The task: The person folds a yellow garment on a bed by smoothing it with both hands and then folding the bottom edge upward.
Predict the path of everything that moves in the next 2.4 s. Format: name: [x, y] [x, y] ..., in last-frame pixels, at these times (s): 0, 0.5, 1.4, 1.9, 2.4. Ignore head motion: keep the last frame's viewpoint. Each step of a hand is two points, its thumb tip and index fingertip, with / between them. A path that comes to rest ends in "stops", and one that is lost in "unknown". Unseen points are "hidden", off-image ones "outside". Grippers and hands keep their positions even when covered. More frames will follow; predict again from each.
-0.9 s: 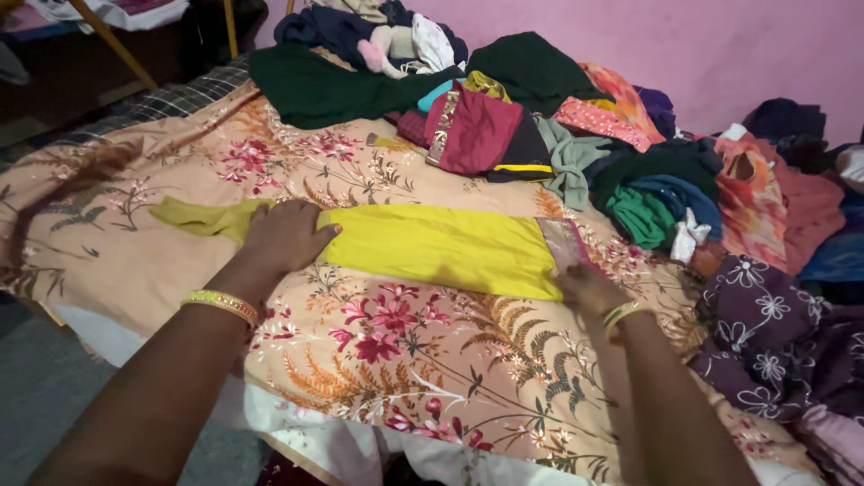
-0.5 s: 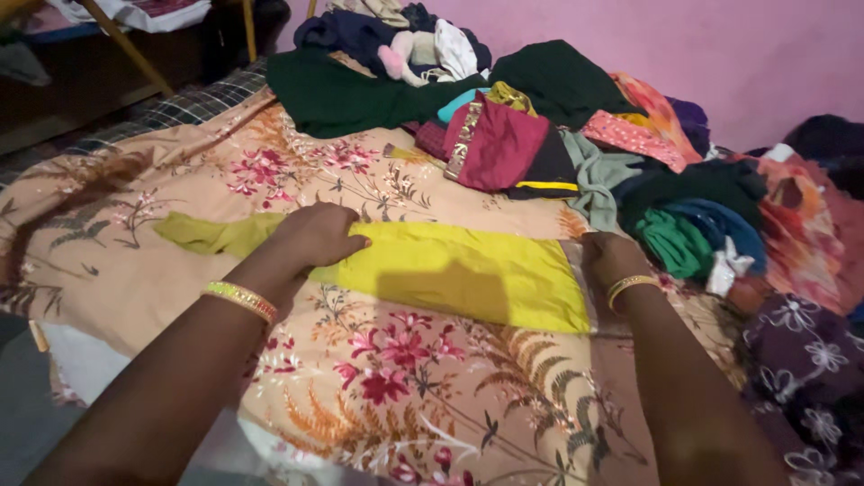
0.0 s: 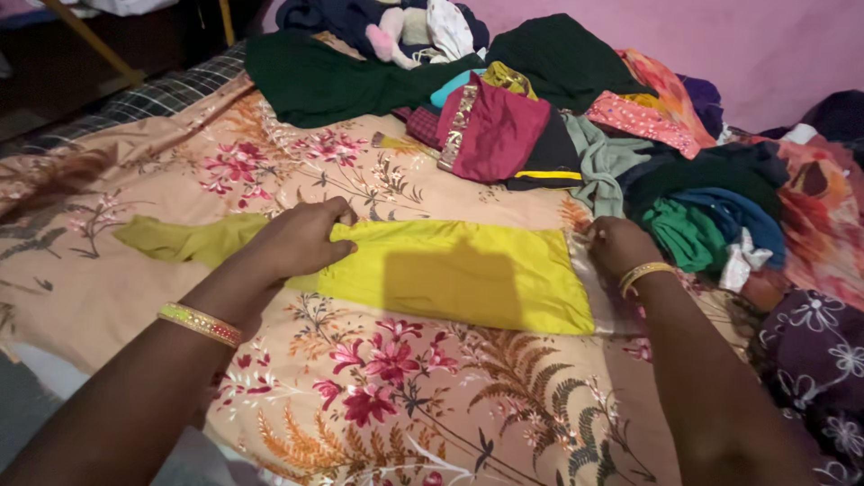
left hand: [351, 250]/[347, 222] [344, 249]/[347, 225] [334, 267]/[339, 231] [601, 259]/[612, 222] [649, 262]/[651, 249]
right hand: [591, 244]/[591, 235] [590, 242]/[589, 231] [637, 246]/[637, 230] [642, 281]/[676, 260] [652, 279]/[670, 271]

